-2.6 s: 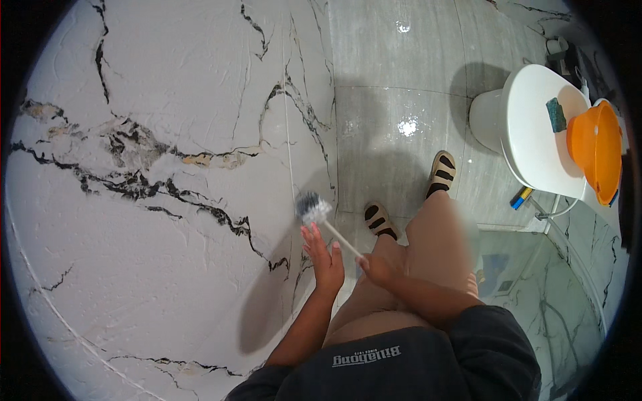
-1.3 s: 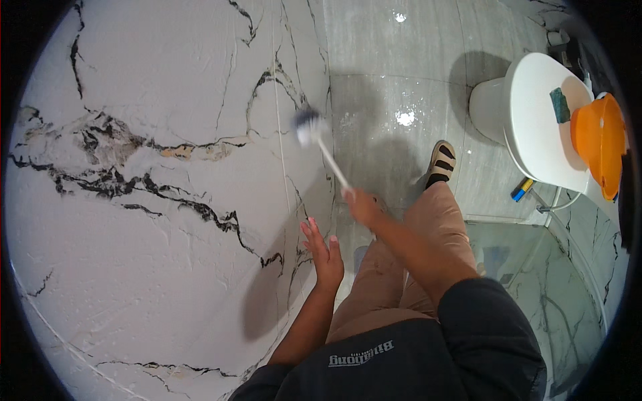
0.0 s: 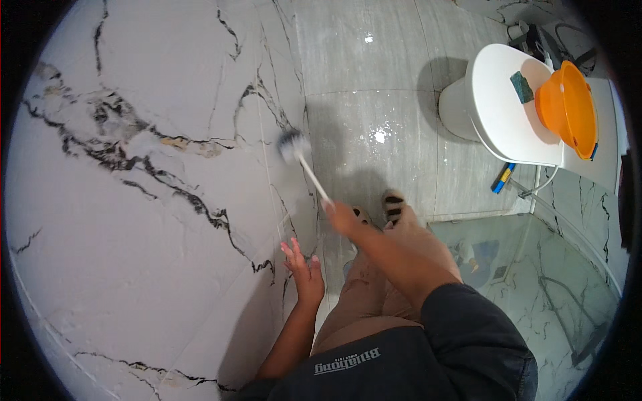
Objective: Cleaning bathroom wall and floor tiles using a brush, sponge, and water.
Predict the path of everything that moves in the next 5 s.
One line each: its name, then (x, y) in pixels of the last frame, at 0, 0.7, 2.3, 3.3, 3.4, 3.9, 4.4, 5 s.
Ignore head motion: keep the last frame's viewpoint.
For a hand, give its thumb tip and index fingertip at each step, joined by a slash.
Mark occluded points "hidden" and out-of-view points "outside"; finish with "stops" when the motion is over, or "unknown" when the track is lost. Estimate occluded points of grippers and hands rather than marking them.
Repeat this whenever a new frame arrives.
white toilet brush: (312, 177) (315, 181) (307, 118) (276, 86) (307, 102) (310, 102) (314, 104) (318, 103)
left hand: (314, 257)/(292, 238) (339, 271)/(315, 254) (324, 194)/(303, 181) (325, 181)/(304, 168) (327, 177)/(306, 164) (328, 175)/(310, 161) (332, 178)/(312, 164) (334, 182)/(314, 168)
right hand: (324, 203)/(327, 212) (327, 203)/(330, 211) (311, 141)/(311, 145) (289, 108)/(285, 111) (306, 112)/(302, 118) (307, 109)/(302, 114) (312, 109)/(308, 116) (316, 114)/(314, 120)

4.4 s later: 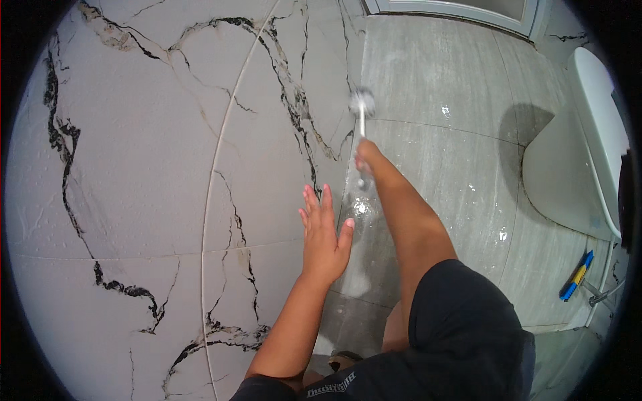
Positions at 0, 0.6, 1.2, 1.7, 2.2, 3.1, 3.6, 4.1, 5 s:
white toilet brush: (362, 128) (370, 133) (344, 94) (341, 76) (325, 66) (346, 182) (339, 184) (336, 202) (340, 227)
left hand: (350, 221)/(323, 188) (350, 229)/(324, 196) (341, 235)/(313, 204) unknown
right hand: (358, 133)/(352, 142) (364, 146)/(360, 154) (343, 117)/(336, 131) (343, 101)/(337, 116) (333, 105)/(328, 121) (345, 194)/(332, 206) (329, 204)/(320, 217) (329, 223)/(316, 236) (330, 249)/(323, 264)

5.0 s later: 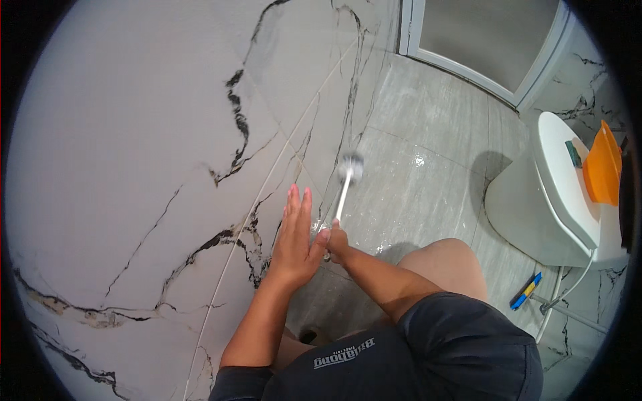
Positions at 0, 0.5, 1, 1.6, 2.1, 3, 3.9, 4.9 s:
white toilet brush: (342, 198) (334, 194) (325, 206) (326, 221) (322, 226) (337, 210) (331, 225) (329, 221)
left hand: (325, 229)/(305, 190) (314, 229)/(289, 187) (308, 233)/(279, 189) (325, 251)/(293, 199) (321, 255)/(287, 199) (331, 246)/(319, 211) (340, 250)/(330, 214) (338, 250)/(328, 214)
right hand: (329, 216)/(317, 230) (326, 217)/(314, 233) (311, 235)/(298, 250) (308, 244)/(290, 257) (313, 248)/(298, 266) (323, 236)/(330, 235) (307, 247)/(304, 244) (303, 244)/(298, 229)

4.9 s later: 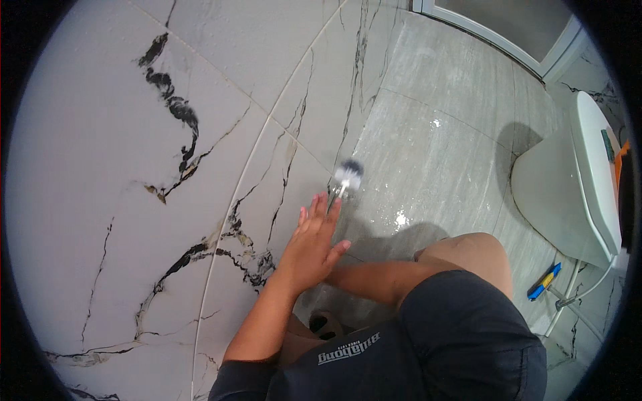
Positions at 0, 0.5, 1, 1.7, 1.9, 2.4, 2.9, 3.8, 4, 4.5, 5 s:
white toilet brush: (339, 197) (336, 206) (333, 197) (346, 165) (372, 141) (363, 146) (359, 158) (361, 128) (328, 195) (319, 193) (318, 191)
left hand: (346, 242)/(335, 199) (341, 238)/(328, 200) (346, 242)/(333, 201) (335, 237)/(318, 193) (336, 229)/(315, 184) (338, 232)/(312, 185) unknown
right hand: (310, 225)/(305, 207) (302, 235)/(301, 218) (305, 234)/(303, 222) (318, 192)/(316, 193) (353, 179)/(356, 187) (348, 191)/(349, 191) (345, 199)/(347, 203) (342, 161)/(346, 159) (315, 258)/(317, 242) (304, 267)/(307, 250) (300, 265)/(307, 244)

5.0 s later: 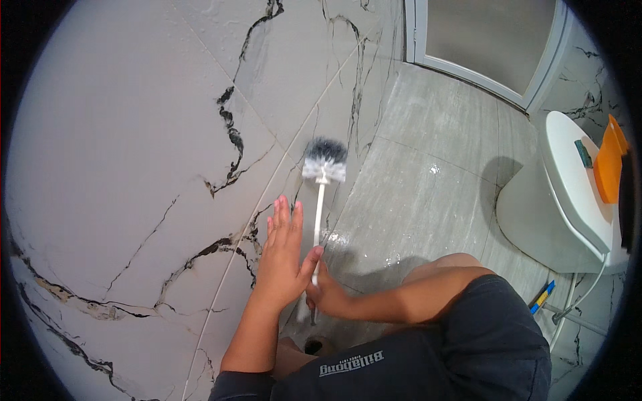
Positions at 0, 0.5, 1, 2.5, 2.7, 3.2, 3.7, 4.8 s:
white toilet brush: (318, 219) (311, 222) (327, 233) (361, 245) (375, 186) (395, 170) (398, 142) (397, 142)
left hand: (322, 246)/(295, 203) (319, 246)/(295, 203) (329, 247)/(307, 205) (357, 253)/(351, 220) (364, 250)/(355, 216) (363, 255)/(353, 221) unknown
right hand: (300, 280)/(307, 263) (300, 290)/(299, 261) (312, 265)/(316, 264) (358, 266)/(360, 268) (364, 213)/(366, 217) (392, 197)/(392, 199) (399, 169)/(398, 175) (398, 174)/(400, 172)

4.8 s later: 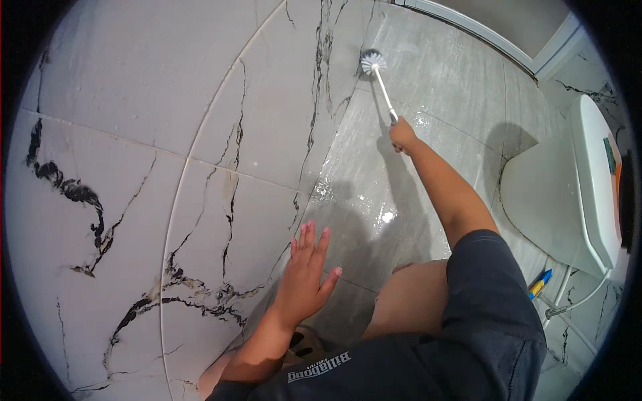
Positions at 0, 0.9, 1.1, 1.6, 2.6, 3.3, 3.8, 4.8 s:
white toilet brush: (384, 95) (361, 148) (383, 73) (372, 59) (343, 135) (333, 76) (353, 89) (356, 102)
right hand: (385, 135)/(388, 131) (370, 199)/(376, 181) (375, 115)/(380, 108) (371, 111)/(379, 101) (350, 196)/(357, 177) (340, 151)/(347, 139) (353, 152)/(360, 141) (345, 161)/(353, 153)

